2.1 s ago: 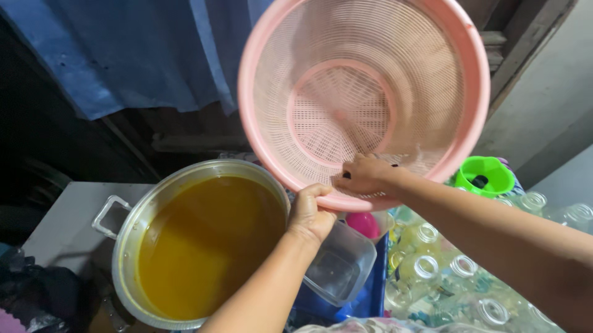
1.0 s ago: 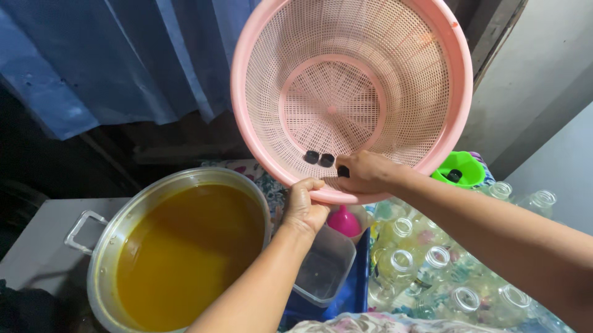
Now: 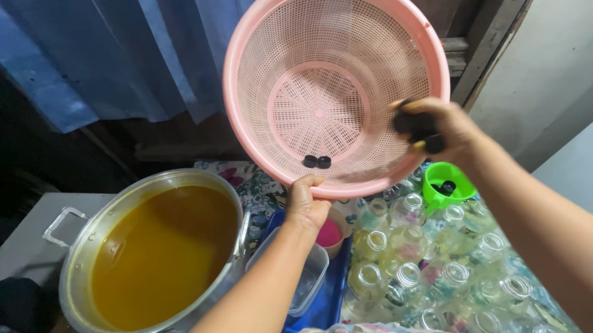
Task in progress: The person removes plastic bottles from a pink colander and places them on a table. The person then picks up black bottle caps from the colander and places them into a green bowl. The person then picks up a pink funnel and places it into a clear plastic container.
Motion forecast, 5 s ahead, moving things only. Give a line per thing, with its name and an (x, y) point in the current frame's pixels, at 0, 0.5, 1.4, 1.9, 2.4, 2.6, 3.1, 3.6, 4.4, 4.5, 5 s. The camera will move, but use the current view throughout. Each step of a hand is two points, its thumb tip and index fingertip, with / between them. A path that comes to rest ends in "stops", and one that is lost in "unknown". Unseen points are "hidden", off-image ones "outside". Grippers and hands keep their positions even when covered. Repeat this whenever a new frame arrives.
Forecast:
pink plastic colander: (334, 93) (332, 96) (341, 93) (352, 89) (335, 95) (337, 96) (320, 86) (168, 70) (108, 96) (122, 93) (247, 99)
handful of black bottle caps: (419, 126) (472, 172) (447, 186) (447, 186) (447, 186) (447, 186) (447, 186) hidden hidden hidden hidden
pair of black bottle caps: (317, 162) (317, 162) (317, 162) (328, 162) (484, 111) (478, 166) hidden hidden hidden hidden hidden
left hand: (319, 179)/(319, 166) (319, 178)/(314, 164) (326, 179)/(324, 167) (324, 182)/(324, 172) (318, 179)/(315, 166) (319, 178)/(319, 164) (298, 182)/(299, 171) (192, 169)/(195, 155) (157, 172)/(168, 158) (165, 176)/(175, 160) (229, 179)/(243, 173)
right hand: (413, 107)/(399, 111) (476, 157)/(465, 168) (392, 102)/(389, 99) (327, 170)/(317, 168) (485, 100)/(475, 100) (485, 153)/(473, 162) (448, 101)/(410, 117) (283, 100)/(277, 94) (218, 140)/(245, 121) (219, 147)/(252, 111) (298, 136)/(332, 104)

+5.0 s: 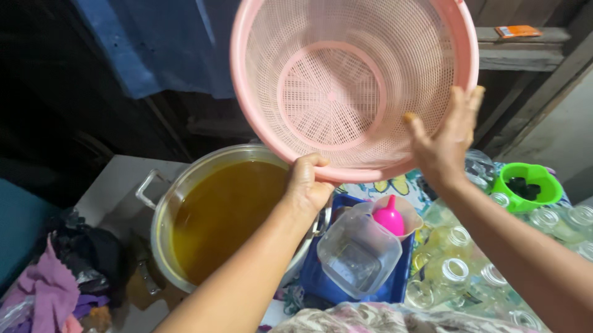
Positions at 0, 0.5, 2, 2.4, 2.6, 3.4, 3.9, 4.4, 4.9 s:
pink plastic colander: (350, 79) (374, 110) (392, 101) (390, 85) (373, 81) (181, 50) (105, 69) (93, 126) (89, 141)
left hand: (324, 159)/(331, 154) (320, 136)/(294, 109) (345, 157)/(360, 150) (345, 151)/(359, 146) (331, 143)/(342, 141) (168, 114)/(171, 114) (90, 120)/(97, 120) (82, 166)/(93, 160) (74, 191)/(89, 184)
right hand: (407, 119)/(455, 87) (448, 152)/(450, 153) (383, 166)/(378, 160) (387, 156)/(374, 149) (370, 149)/(358, 141) (207, 118)/(197, 109) (144, 125)/(130, 91) (145, 164)/(123, 127) (148, 166)/(132, 132)

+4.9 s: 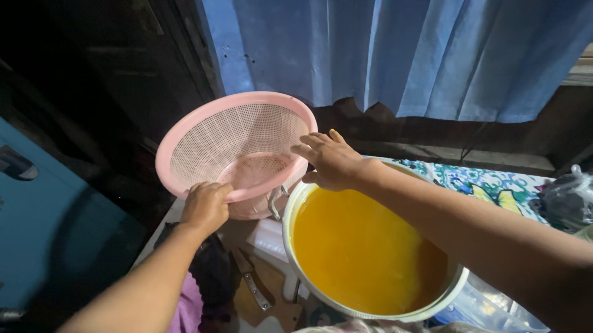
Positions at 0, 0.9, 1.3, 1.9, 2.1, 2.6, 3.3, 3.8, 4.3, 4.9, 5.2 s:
pink plastic colander: (237, 152) (232, 145) (237, 148) (211, 133) (222, 151) (222, 154) (207, 159) stops
blue plastic tray: (486, 316) (486, 316) (486, 316) (486, 316) (486, 316) (486, 316) (486, 316) (486, 316) (486, 316) (486, 316) (498, 309)
left hand: (221, 199)/(232, 192) (208, 183)/(216, 175) (214, 193)/(220, 186) (209, 183)/(215, 173) (214, 189)/(220, 179) (229, 207)/(224, 201) (343, 115)/(326, 75) (479, 162)/(465, 115) outside (514, 313)/(503, 312) (504, 320)/(469, 308)
right hand: (307, 182)/(292, 148) (317, 183)/(305, 153) (316, 183)/(304, 153) (319, 188)/(307, 156) (317, 188)/(305, 156) (317, 188)/(305, 155) (352, 137)/(367, 99) (478, 177)/(500, 137) (591, 244)/outside outside outside

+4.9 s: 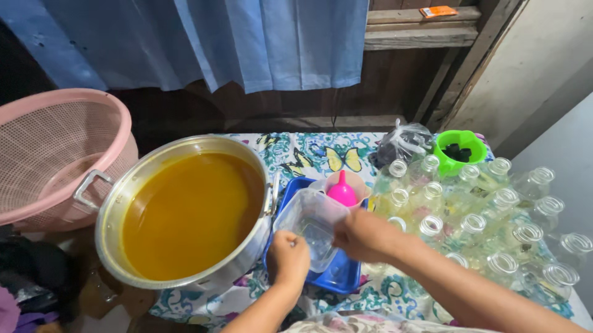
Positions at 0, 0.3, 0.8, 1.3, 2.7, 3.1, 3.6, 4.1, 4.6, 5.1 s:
green plastic bowl with handle: (460, 151) (460, 151) (460, 151) (460, 151) (460, 151) (460, 151) (463, 152) (423, 124) (306, 92) (275, 99)
plastic bag of black caps: (404, 146) (404, 146) (404, 146) (386, 154) (378, 150) (344, 153) (277, 134) (255, 138) stops
left hand: (298, 237)/(294, 239) (299, 245)/(278, 243) (323, 235)/(295, 211) (376, 158)/(369, 134) (372, 148)/(365, 133) (349, 134)/(342, 124) (301, 131)/(282, 130) (292, 135)/(273, 146) (298, 88)/(290, 110) (272, 100)/(279, 110)
right hand: (338, 247)/(344, 245) (356, 293)/(352, 272) (363, 283)/(362, 277) (383, 147)/(384, 140) (376, 131)/(377, 132) (354, 115)/(348, 116) (430, 162)/(437, 162) (405, 136)/(410, 138) (317, 117)/(319, 121) (291, 115)/(289, 111)

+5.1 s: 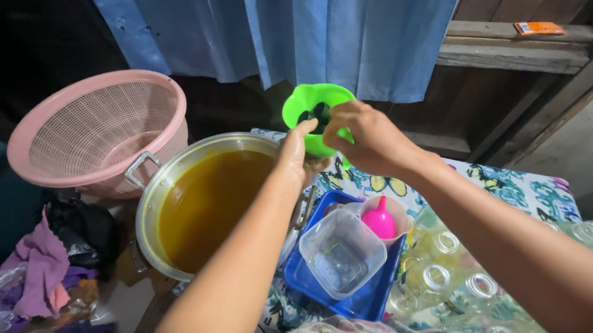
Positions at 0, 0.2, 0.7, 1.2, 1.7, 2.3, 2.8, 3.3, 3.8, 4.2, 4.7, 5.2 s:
green plastic bowl with handle: (320, 117) (321, 135) (282, 206) (156, 286) (125, 294) (115, 306) (106, 291) stops
clear square plastic container: (342, 253) (342, 253) (342, 253) (342, 253) (342, 253) (342, 253) (342, 253) (342, 253) (331, 258) (336, 265) (336, 271) (335, 273)
translucent measuring jug: (384, 219) (384, 219) (384, 219) (384, 219) (384, 219) (384, 219) (384, 219) (384, 219) (384, 219) (384, 219) (370, 218) (366, 203)
pink funnel: (378, 222) (378, 222) (378, 222) (378, 222) (378, 222) (378, 222) (378, 222) (378, 222) (378, 222) (378, 222) (368, 216) (364, 200)
left hand: (316, 118)/(322, 128) (309, 133)/(313, 139) (260, 186)/(275, 190) (139, 271)/(159, 266) (98, 293)/(117, 277) (70, 292)/(71, 283) (120, 184)/(103, 154) (288, 224)/(282, 181) (309, 295)/(309, 280) (311, 299)/(311, 293) (321, 303)/(320, 302) (326, 298)/(323, 297)
right hand: (332, 142)/(331, 137) (333, 142)/(341, 122) (306, 198)/(311, 185) (165, 308)/(183, 284) outside/(97, 328) outside/(100, 318) (167, 225)/(173, 181) (307, 223)/(319, 180) outside/(342, 327) outside/(344, 312) (387, 238)/(385, 238) (379, 204)/(376, 206)

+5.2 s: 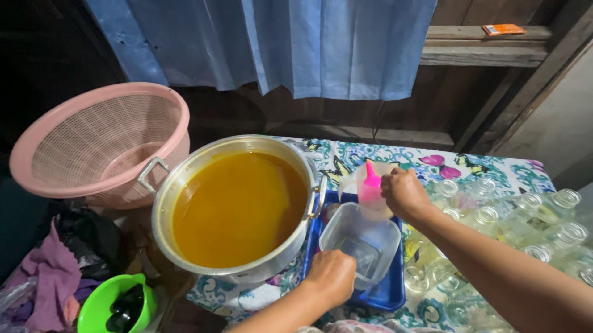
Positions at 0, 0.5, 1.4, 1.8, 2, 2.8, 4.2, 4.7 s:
clear square plastic container: (359, 244) (390, 217) (402, 210) (402, 210) (402, 210) (402, 210) (402, 210) (349, 197)
translucent measuring jug: (374, 189) (391, 149) (400, 167) (405, 171) (408, 174) (407, 191) (365, 257) (344, 252)
pink funnel: (372, 187) (386, 147) (395, 164) (400, 168) (403, 173) (401, 189) (361, 262) (336, 243)
small red strainer: (330, 213) (330, 213) (330, 213) (338, 212) (339, 214) (335, 203) hidden (356, 247)
left hand: (347, 276)/(344, 276) (387, 231)/(385, 233) (351, 246)/(348, 233) (340, 260)/(337, 262) (345, 252)/(337, 249) (339, 229)/(333, 221) (356, 247)/(352, 243) (340, 281)/(343, 274)
right hand: (387, 188)/(384, 191) (404, 163)/(405, 156) (413, 183)/(415, 176) (421, 190)/(425, 182) (424, 193)/(428, 185) (427, 208)/(429, 200) (381, 256)/(370, 248) (376, 218)/(373, 218)

